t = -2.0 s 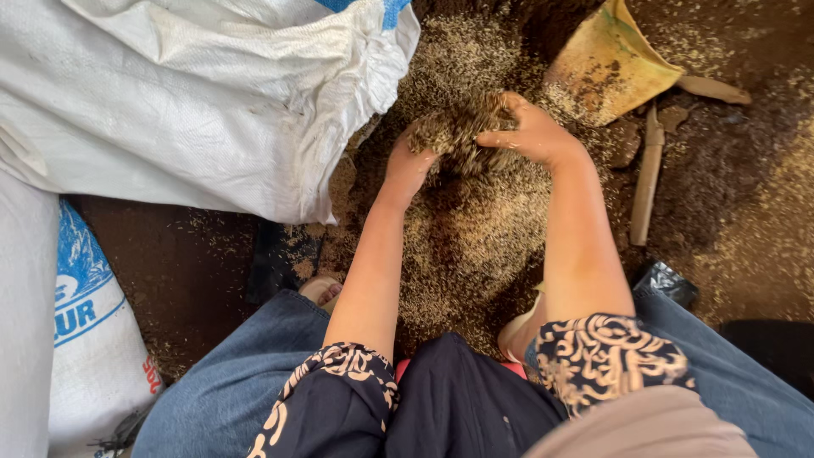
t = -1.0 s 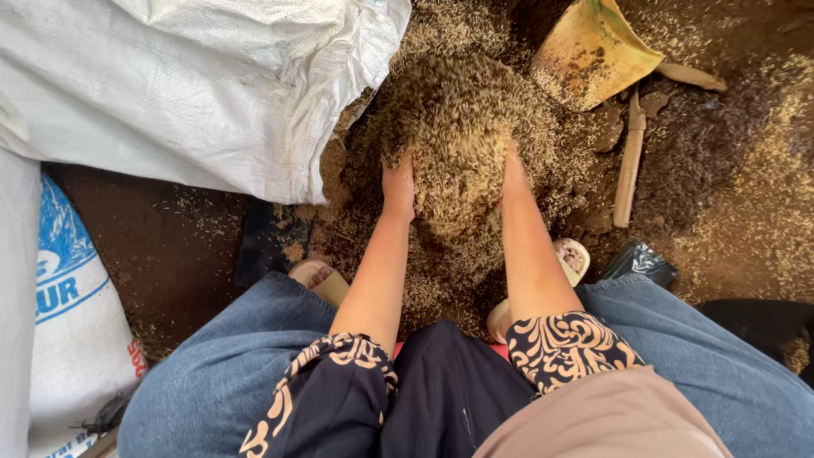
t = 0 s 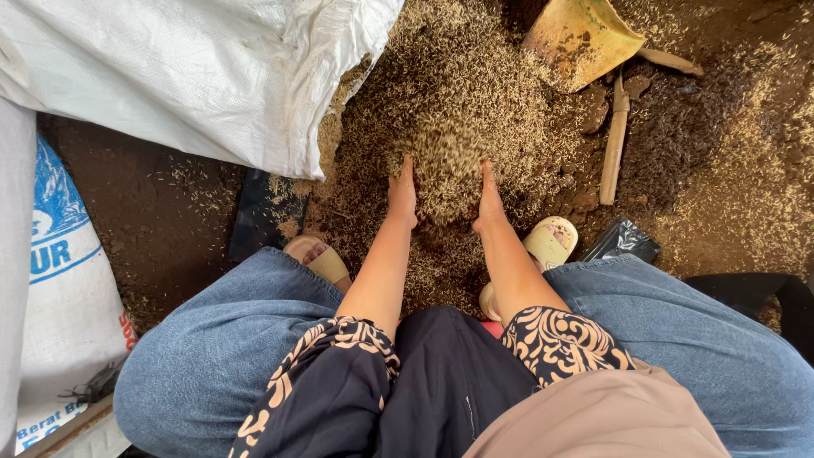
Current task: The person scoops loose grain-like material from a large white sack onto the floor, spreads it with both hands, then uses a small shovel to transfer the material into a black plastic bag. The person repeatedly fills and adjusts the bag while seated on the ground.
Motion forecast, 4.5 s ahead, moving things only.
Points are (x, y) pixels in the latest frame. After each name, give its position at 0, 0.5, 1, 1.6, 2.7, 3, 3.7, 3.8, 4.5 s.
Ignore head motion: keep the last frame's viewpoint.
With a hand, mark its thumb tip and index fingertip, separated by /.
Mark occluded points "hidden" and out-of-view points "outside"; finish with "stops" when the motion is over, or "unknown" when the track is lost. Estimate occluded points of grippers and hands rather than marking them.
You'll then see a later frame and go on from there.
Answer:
rice husk and soil mixture: (448, 142) (446, 135) (441, 133) (441, 118) (444, 100) (444, 100) (431, 126) (433, 138) (445, 151)
left hand: (409, 158)/(389, 174) (414, 106)/(372, 100) (425, 178)/(418, 148) (421, 196)/(417, 167) (331, 119)/(310, 111) (329, 133)/(326, 139) (423, 199)/(415, 169) (400, 191)/(382, 173) (393, 145)/(373, 160)
right hand: (486, 161)/(488, 172) (478, 93)/(502, 78) (447, 164)/(451, 131) (452, 178)/(445, 142) (306, 76)/(299, 55) (305, 99)/(295, 75) (437, 188)/(429, 167) (471, 177)/(468, 155) (498, 138)/(498, 151)

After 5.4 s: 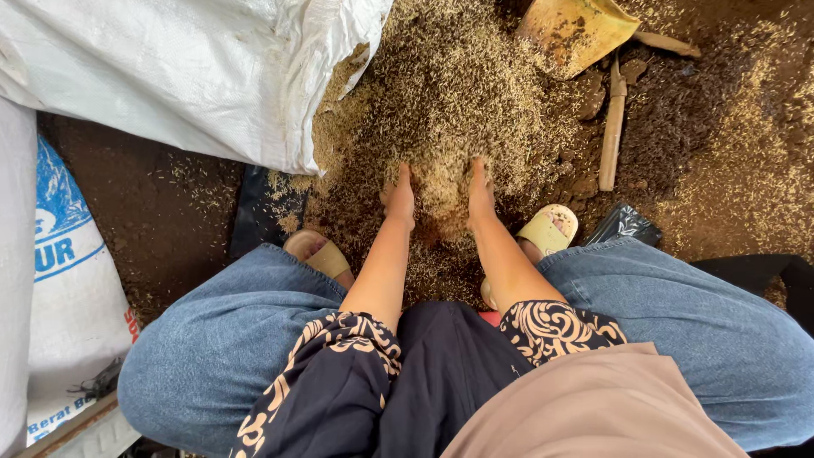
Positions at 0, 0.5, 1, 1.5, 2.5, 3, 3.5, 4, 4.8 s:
rice husk and soil mixture: (445, 134) (441, 118) (443, 145) (438, 127) (448, 96) (440, 99) (424, 97) (430, 95) (419, 91)
left hand: (404, 163)/(386, 179) (385, 126)/(379, 129) (408, 196)/(408, 210) (384, 158)/(368, 157) (364, 104)/(344, 97) (375, 121)/(356, 133) (322, 55)/(289, 51) (355, 52)/(327, 47) (368, 115)/(339, 107)
right hand: (477, 159)/(489, 173) (492, 104)/(500, 109) (462, 185)/(473, 197) (491, 147)/(502, 150) (538, 68)/(543, 70) (512, 82)/(510, 102) (495, 35)/(481, 48) (480, 43)/(468, 47) (381, 109)/(392, 100)

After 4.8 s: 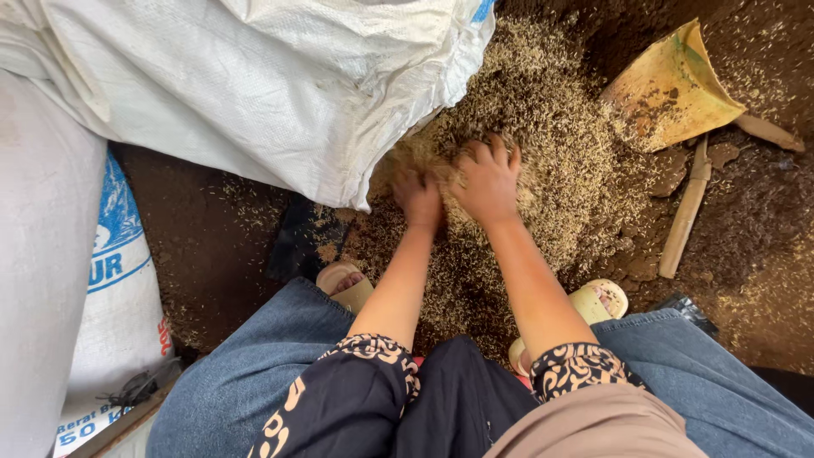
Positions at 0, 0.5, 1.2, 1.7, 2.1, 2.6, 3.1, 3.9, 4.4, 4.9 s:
rice husk and soil mixture: (490, 159) (498, 180) (512, 173) (511, 172) (504, 180) (503, 178) (490, 170) (517, 169) (524, 166) (515, 184)
left hand: (430, 169)/(402, 156) (417, 178)/(386, 179) (474, 150)/(440, 163) (426, 183)/(397, 181) (446, 175)/(418, 182) (464, 156)/(442, 166) (454, 168)/(441, 156) (509, 169)/(508, 152) (507, 145)/(514, 148) (487, 155)/(478, 152)
right hand: (449, 174)/(461, 165) (569, 160)/(586, 148) (582, 141)/(568, 147) (581, 168)/(603, 177) (568, 167)/(561, 173) (532, 153)/(551, 184) (497, 137)/(488, 125) (541, 139)/(514, 143) (525, 153)/(516, 142) (544, 178)/(545, 169)

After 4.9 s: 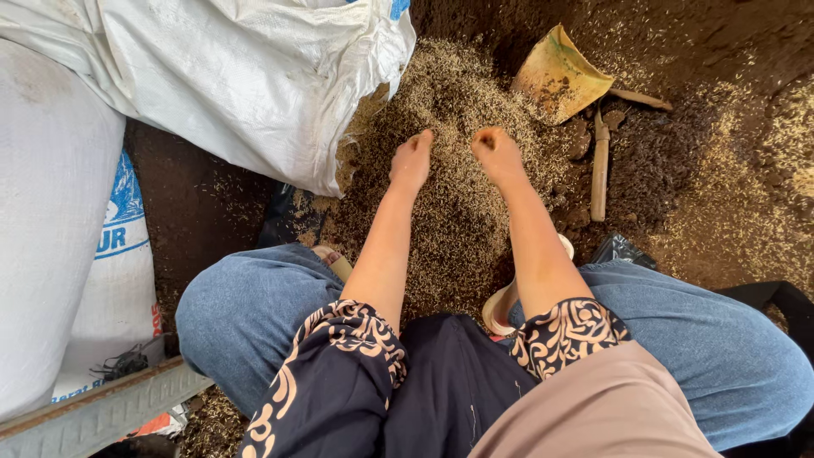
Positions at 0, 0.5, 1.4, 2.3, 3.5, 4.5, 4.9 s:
rice husk and soil mixture: (454, 155) (461, 161) (450, 161) (453, 172) (459, 169) (459, 156) (460, 170)
left hand: (427, 130)/(425, 136) (395, 180)/(369, 183) (404, 150)/(398, 163) (390, 144)/(381, 172) (397, 131)/(376, 155) (401, 137)/(375, 149) (407, 126)/(389, 135)
right hand: (473, 145)/(475, 141) (519, 162)/(528, 170) (486, 122)/(484, 136) (494, 113)/(499, 143) (482, 81)/(506, 98) (461, 71)/(471, 75) (451, 90)/(480, 100)

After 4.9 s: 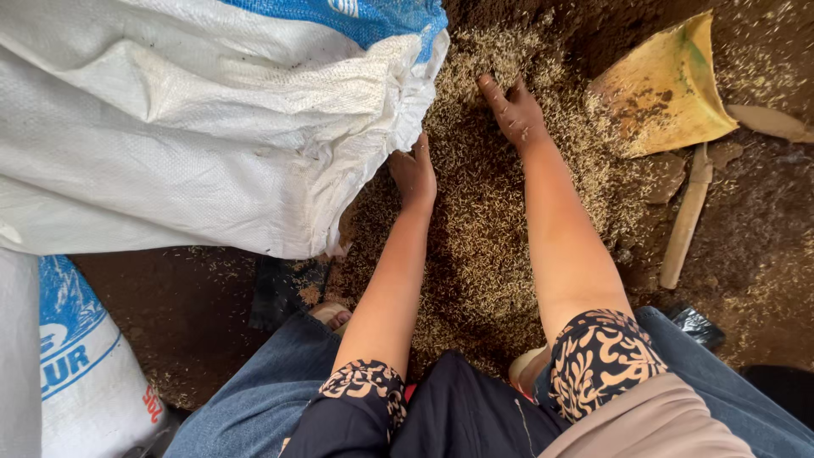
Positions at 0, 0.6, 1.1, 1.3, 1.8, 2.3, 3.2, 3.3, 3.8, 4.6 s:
left hand: (422, 132)/(397, 132) (460, 172)/(456, 163) (445, 206)/(444, 180) (406, 168)/(400, 148) (368, 134)/(352, 121) (351, 185)/(337, 183) (376, 196)/(362, 201) (389, 186)/(353, 194) (424, 177)/(398, 169) (477, 201)/(476, 171)
right hand: (485, 79)/(523, 76) (492, 184)/(488, 140) (496, 196)/(490, 155) (493, 204)/(493, 149) (475, 177)/(466, 151) (350, 148)/(340, 132) (377, 189)/(368, 176) (389, 183)/(385, 169) (490, 123)/(489, 112) (508, 210)/(490, 168)

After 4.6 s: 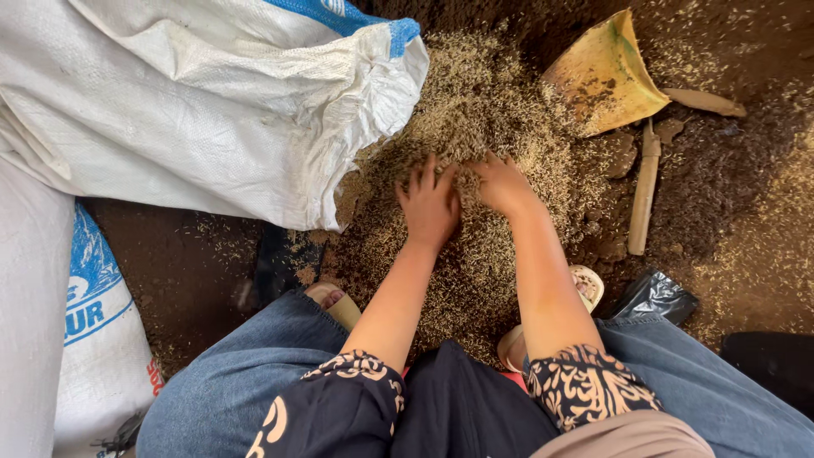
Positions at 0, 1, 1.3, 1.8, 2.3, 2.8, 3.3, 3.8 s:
rice husk and soil mixture: (471, 163) (461, 180) (463, 182) (482, 164) (471, 166) (468, 173) (461, 158) (477, 165)
left hand: (456, 190)/(455, 164) (398, 181)/(367, 184) (384, 164)/(354, 153) (372, 178)/(351, 171) (372, 184)/(352, 178) (389, 160)/(368, 186) (430, 161)/(405, 143) (462, 195)/(447, 154)
right hand: (484, 196)/(467, 163) (409, 132)/(424, 106) (441, 162)/(449, 155) (383, 145)/(373, 129) (402, 173)/(401, 160) (508, 117)/(530, 120) (481, 132)/(506, 107) (501, 147)/(501, 123)

